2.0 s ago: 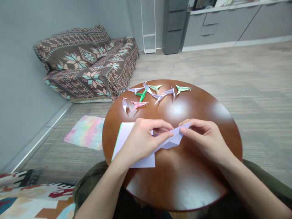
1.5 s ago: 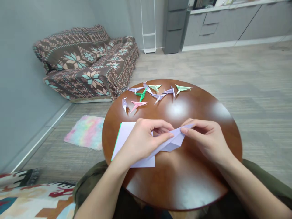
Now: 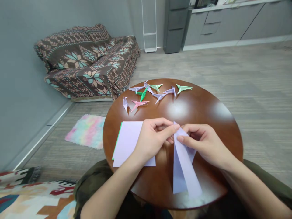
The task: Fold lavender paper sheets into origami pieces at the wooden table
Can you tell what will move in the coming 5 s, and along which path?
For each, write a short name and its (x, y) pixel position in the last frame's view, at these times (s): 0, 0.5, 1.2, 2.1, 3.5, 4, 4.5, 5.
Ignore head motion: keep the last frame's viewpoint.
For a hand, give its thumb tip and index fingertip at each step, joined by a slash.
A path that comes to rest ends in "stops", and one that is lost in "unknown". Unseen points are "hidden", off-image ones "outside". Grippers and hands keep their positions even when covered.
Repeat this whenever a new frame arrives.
partly folded lavender paper sheet: (184, 160) (183, 160) (183, 159) (182, 160) (182, 160) (180, 142) (178, 143) (175, 149)
left hand: (184, 127)/(179, 132) (185, 129)/(179, 131) (182, 128)/(176, 130) (184, 129)/(176, 130) (178, 121)/(173, 128) (185, 135)/(182, 136) (180, 135)/(181, 135) (184, 142)/(181, 144)
right hand: (175, 139)/(179, 145) (175, 139)/(175, 142) (175, 139)/(177, 145) (173, 139)/(175, 145) (173, 139)/(180, 146) (183, 129)/(185, 132) (182, 132)/(186, 138) (180, 134)/(184, 140)

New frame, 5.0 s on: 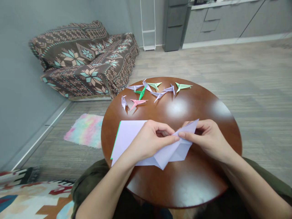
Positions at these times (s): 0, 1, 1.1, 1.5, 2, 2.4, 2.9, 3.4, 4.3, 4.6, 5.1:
partly folded lavender paper sheet: (174, 148) (181, 147) (180, 146) (181, 146) (181, 147) (180, 154) (181, 159) (183, 160) (186, 163) (185, 164) (183, 164)
left hand: (183, 141)/(180, 143) (189, 140)/(176, 139) (188, 138)/(176, 139) (186, 135)/(176, 138) (185, 135)/(177, 136) (184, 129)/(177, 132) (170, 118)/(168, 125) (184, 133)/(172, 134) (181, 131)/(172, 131) (180, 131)/(171, 130) (172, 121)/(166, 123)
right hand: (179, 133)/(183, 139) (180, 127)/(181, 131) (179, 128)/(180, 132) (180, 129)/(183, 134) (178, 135)/(180, 138) (175, 138)/(179, 144) (174, 143)/(183, 150) (175, 140)/(177, 143) (175, 139)/(178, 143) (174, 139)/(178, 142) (173, 141)/(178, 144)

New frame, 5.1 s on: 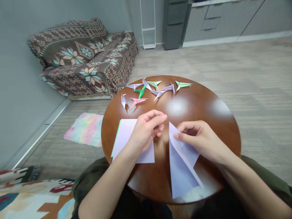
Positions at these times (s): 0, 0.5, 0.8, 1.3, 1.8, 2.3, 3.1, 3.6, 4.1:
partly folded lavender paper sheet: (182, 162) (189, 167) (189, 168) (178, 153) (170, 150) (171, 150) (168, 158) (195, 104) (172, 109)
left hand: (171, 119)/(166, 121) (180, 129)/(171, 131) (178, 129)/(170, 130) (173, 121)/(165, 125) (178, 128)/(173, 132) (181, 141)/(171, 143) (179, 146)/(171, 150) (158, 123)/(167, 114) (182, 124)/(163, 110)
right hand: (173, 139)/(178, 142) (175, 135)/(177, 137) (175, 136)/(177, 137) (174, 138)/(177, 140) (176, 143)/(169, 143) (180, 143)/(175, 144) (179, 150)/(178, 152) (202, 106)/(208, 105) (183, 119)/(184, 119)

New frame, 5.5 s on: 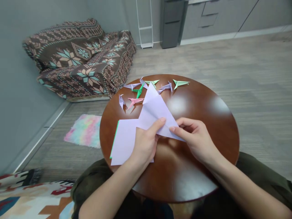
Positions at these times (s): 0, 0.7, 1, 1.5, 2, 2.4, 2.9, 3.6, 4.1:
partly folded lavender paper sheet: (156, 114) (162, 116) (162, 115) (156, 113) (144, 105) (140, 111) (148, 107) (164, 110) (162, 113)
left hand: (167, 118)/(159, 107) (171, 122)/(166, 115) (172, 123)/(166, 117) (172, 123)/(165, 117) (171, 123)/(166, 129) (166, 119)/(160, 124) (167, 120)/(164, 122) (171, 125)/(168, 128) (171, 123)/(170, 124)
right hand: (168, 130)/(169, 132) (169, 130)/(170, 131) (169, 131)/(170, 131) (169, 131)/(171, 134) (173, 133)/(173, 135) (175, 131)/(177, 136) (169, 131)/(172, 134) (167, 131)/(169, 134) (172, 127)/(173, 133)

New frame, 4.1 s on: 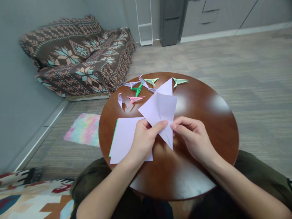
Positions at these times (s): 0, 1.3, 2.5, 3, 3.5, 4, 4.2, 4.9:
partly folded lavender paper sheet: (161, 111) (157, 105) (165, 108) (167, 110) (185, 115) (183, 115) (180, 109) (182, 130)
left hand: (169, 122)/(168, 123) (162, 117)/(159, 115) (162, 116)/(160, 111) (164, 119)/(163, 117) (168, 124)/(172, 118) (178, 133)/(174, 111) (175, 128)/(170, 106) (168, 121)/(172, 116)
right hand: (171, 125)/(172, 132) (165, 137)/(168, 138) (179, 117)/(180, 125) (190, 106)/(193, 100) (189, 111)/(192, 110) (186, 120)/(187, 121) (180, 124)/(176, 128) (168, 129)/(170, 129)

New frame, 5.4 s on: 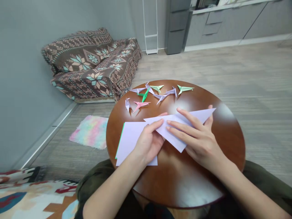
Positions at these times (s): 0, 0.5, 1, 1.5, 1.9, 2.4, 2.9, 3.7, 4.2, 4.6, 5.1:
partly folded lavender paper sheet: (178, 128) (173, 123) (173, 124) (180, 136) (184, 131) (191, 133) (191, 139) (190, 144) (174, 175) (172, 173) (174, 169)
left hand: (163, 120)/(166, 115) (158, 118)/(164, 114) (169, 121)/(169, 117) (170, 122)/(166, 123) (173, 123)/(168, 122) (179, 128)/(172, 125) (180, 128)/(174, 126) (174, 123)/(174, 124) (193, 139)/(188, 141) (192, 136)/(187, 141) (194, 137)/(186, 139)
right hand: (182, 133)/(166, 130) (174, 133)/(169, 132) (181, 126)/(180, 132) (176, 135)/(179, 140) (186, 130)/(189, 133) (192, 130)/(196, 131) (187, 135)/(187, 141) (186, 136)/(186, 143) (183, 129)/(184, 136) stops

